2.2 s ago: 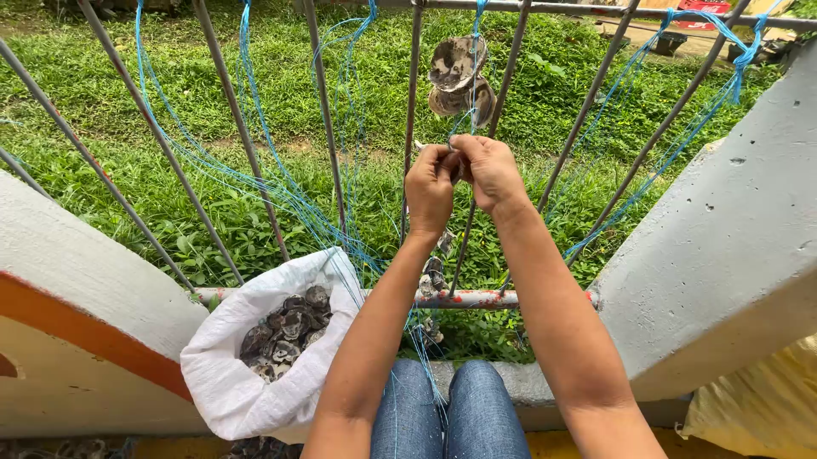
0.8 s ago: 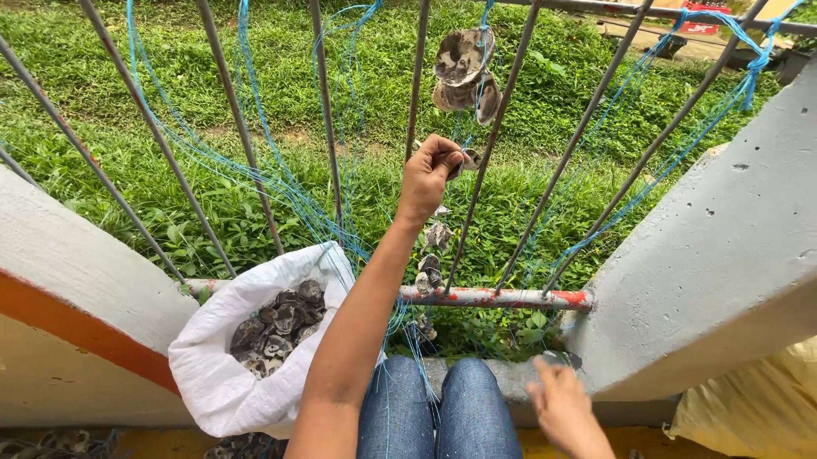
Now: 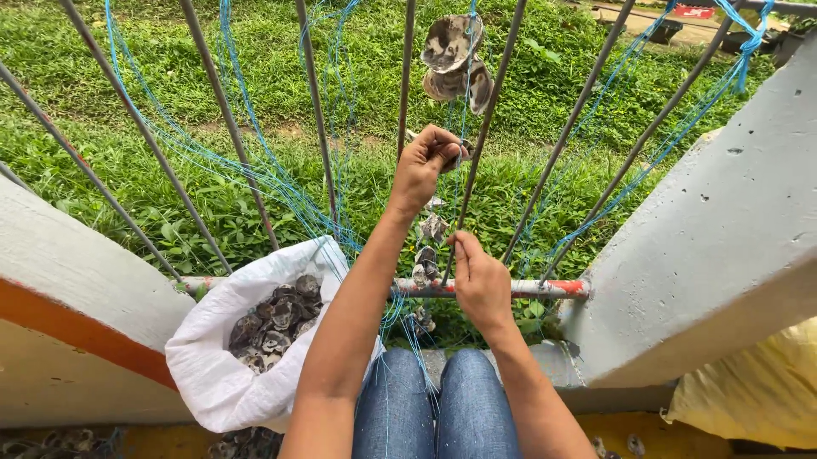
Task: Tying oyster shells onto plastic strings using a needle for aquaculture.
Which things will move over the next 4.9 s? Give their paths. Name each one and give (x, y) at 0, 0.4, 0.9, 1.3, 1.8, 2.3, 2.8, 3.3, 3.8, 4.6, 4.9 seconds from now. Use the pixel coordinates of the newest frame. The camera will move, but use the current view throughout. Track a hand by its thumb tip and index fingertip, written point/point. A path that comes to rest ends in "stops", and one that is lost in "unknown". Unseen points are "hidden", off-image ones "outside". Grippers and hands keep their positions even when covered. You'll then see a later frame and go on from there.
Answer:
dark grey oyster shell: hidden hidden hidden hidden hidden hidden hidden (302, 295) (424, 320) (428, 331) (436, 332)
blue plastic string with needle: (460, 219) (455, 235) (455, 240) (453, 241) (445, 306) (568, 404) (631, 349) (554, 355) (561, 330) (529, 339) (519, 336)
left hand: (458, 146)/(458, 146) (452, 141)/(461, 145) (458, 146)/(462, 149) (458, 147)/(461, 147) (443, 255)/(449, 262) (411, 239)/(412, 231) (291, 303)/(267, 298) (305, 307)/(310, 301) (424, 326)/(426, 299) (424, 325)/(466, 311) (433, 323)/(474, 311)
right hand: (457, 245)/(452, 238) (456, 269)/(453, 256) (458, 277)/(455, 258) (453, 277)/(451, 259) (447, 329)/(440, 320) (602, 438)/(598, 447) (638, 404)/(626, 394) (564, 393)/(547, 382) (544, 340)/(543, 327) (494, 324)/(512, 322) (489, 329)/(506, 324)

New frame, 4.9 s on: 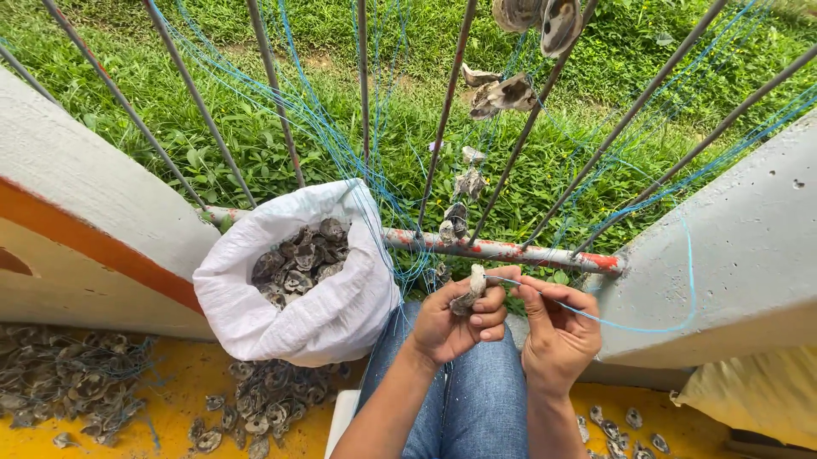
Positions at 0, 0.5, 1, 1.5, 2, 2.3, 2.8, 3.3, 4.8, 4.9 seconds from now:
dark grey oyster shell: (470, 289) (481, 333) (485, 326) (474, 194) (479, 193) (479, 193) (477, 192) (476, 187) (486, 192) (488, 193)
blue plastic string with needle: (562, 305) (551, 323) (524, 348) (602, 398) (582, 375) (574, 369) (555, 374) (498, 214) (498, 169) (500, 169)
left hand: (469, 279)/(514, 272) (490, 318)/(501, 303) (490, 324)/(505, 307) (476, 192)/(474, 159) (471, 193)/(488, 172) (475, 189)/(487, 173) (479, 185)/(485, 176) (474, 181)/(483, 170) (490, 186)/(493, 179) (489, 188)/(494, 181)
right hand: (527, 293)/(549, 290) (518, 354)/(532, 374) (552, 393)/(550, 387) (637, 441)/(626, 423) outside/(652, 445) outside/(653, 449) (570, 367)/(583, 339) (508, 229)/(499, 219) (499, 165)/(501, 163) (502, 167)/(502, 162)

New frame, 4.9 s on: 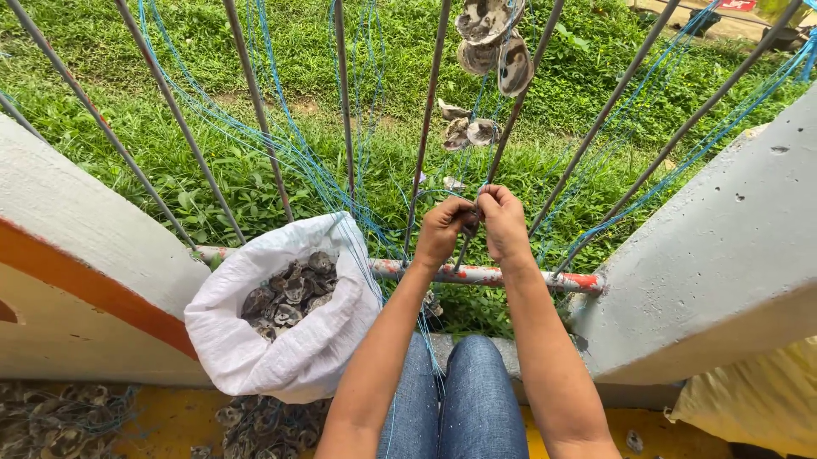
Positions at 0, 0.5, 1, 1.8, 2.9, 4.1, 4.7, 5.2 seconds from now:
dark grey oyster shell: (468, 219) (465, 223) (466, 223) (470, 228) (464, 196) stops
blue plastic string with needle: (477, 198) (495, 253) (502, 302) (465, 318) (465, 347) (517, 372) (521, 376) (495, 381)
left hand: (468, 215)/(473, 208) (464, 217)/(471, 210) (468, 214)/(470, 207) (470, 216)/(472, 210) (467, 300)/(468, 296) (436, 342)/(445, 349) (254, 298)/(270, 295) (290, 281)/(291, 278)
right hand: (480, 196)/(480, 191) (505, 279)/(502, 277) (511, 347)/(502, 322) (465, 350)/(462, 329) (453, 362)/(455, 345) (570, 374)/(555, 382) (545, 365)/(534, 345) (528, 367)/(518, 362)

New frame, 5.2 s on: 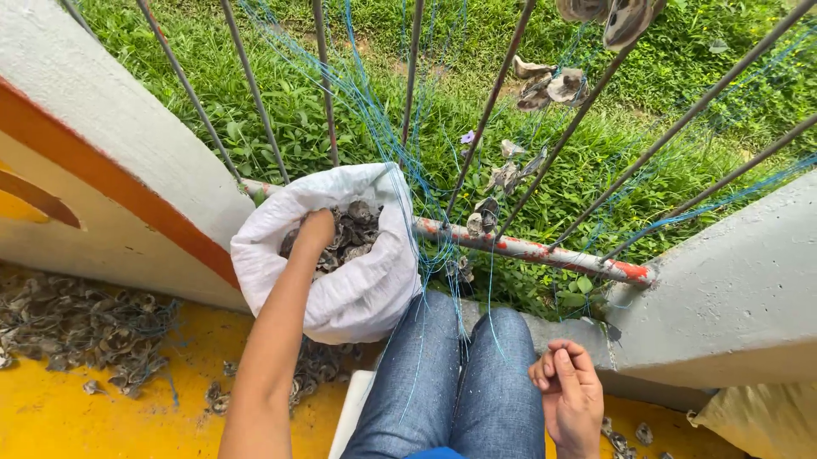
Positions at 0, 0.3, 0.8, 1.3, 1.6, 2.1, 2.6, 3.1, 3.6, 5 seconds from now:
cream white oyster shell: hidden hidden (380, 241) (461, 274) (474, 281) (478, 308) (479, 340) (479, 358) (486, 270) (498, 279)
blue plastic string with needle: (526, 361) (524, 355) (516, 324) (490, 306) (492, 300) (503, 309) (484, 333) (487, 335) (531, 362) (538, 344)
left hand: (325, 224)/(326, 222) (332, 232)/(335, 225) (374, 235)/(379, 210) (475, 267)/(491, 237) (487, 279)/(503, 247) (471, 307)/(488, 276) (480, 334)/(474, 323) (488, 340)/(477, 333) (485, 269)/(489, 259) (499, 292)/(505, 278)
right hand: (565, 354)/(554, 347) (558, 349)/(547, 342) (532, 338)/(529, 322) (494, 315)/(496, 302) (503, 314)/(504, 302) (504, 319)/(502, 308) (468, 351)/(472, 321) (489, 350)/(489, 343) (558, 378)/(553, 367) (559, 373)/(546, 369)

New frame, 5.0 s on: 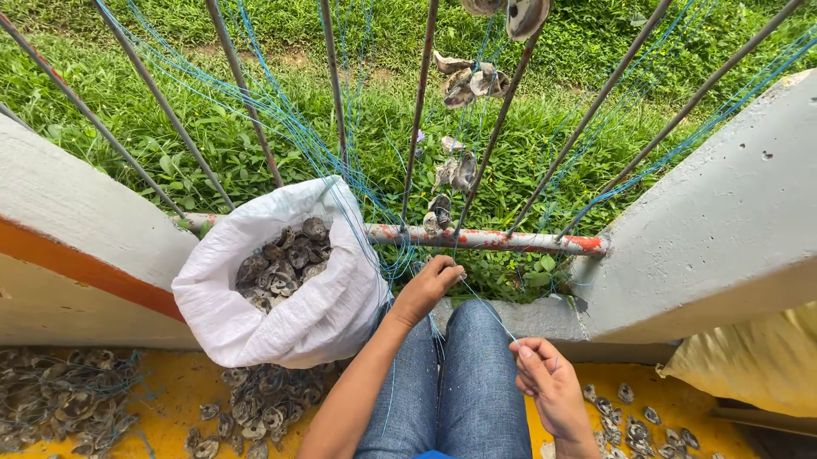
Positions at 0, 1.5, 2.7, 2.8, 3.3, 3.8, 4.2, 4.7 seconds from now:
blue plastic string with needle: (503, 328) (488, 335) (459, 240) (460, 238) (461, 247) (478, 262) (473, 296) (453, 306)
left hand: (459, 285)/(462, 270) (452, 266)/(453, 253) (456, 261)/(458, 257) (455, 263)/(456, 257) (456, 260)/(456, 254) (452, 258)/(453, 252) (457, 263)/(457, 244) (458, 266)/(455, 254)
right hand: (527, 352)/(515, 350) (508, 372)/(496, 367) (462, 236)/(460, 230) (466, 235)/(463, 231) (459, 248)/(465, 248) (489, 263)/(485, 255) (483, 312)/(479, 301) (464, 333)/(454, 314)

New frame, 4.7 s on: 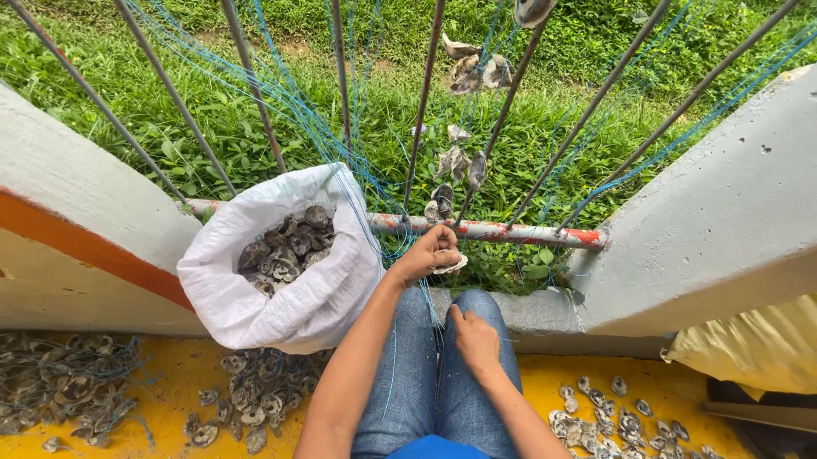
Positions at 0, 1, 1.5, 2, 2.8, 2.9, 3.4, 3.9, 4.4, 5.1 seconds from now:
cream white oyster shell: (451, 263) (444, 243) (428, 214) stops
blue plastic string with needle: (453, 298) (453, 303) (457, 283) (471, 280) (444, 308) (446, 309) (444, 310) (443, 311) (449, 310) (454, 290)
left hand: (460, 258)/(457, 246) (460, 249)/(459, 240) (449, 241)/(427, 211) (432, 311)/(428, 314) (327, 311)/(314, 289) (327, 323)/(324, 297) (347, 345)/(363, 315) (351, 305)/(343, 271) (354, 288)/(327, 250) (340, 261)/(324, 245)
right hand: (464, 325)/(454, 307) (460, 328)/(450, 311) (464, 309)/(456, 311) (475, 282)/(497, 267) (431, 322)/(429, 317) (431, 323)/(427, 320) (425, 327)/(419, 322) (429, 328)/(421, 325) (433, 328)/(426, 324) (444, 306)/(442, 299)

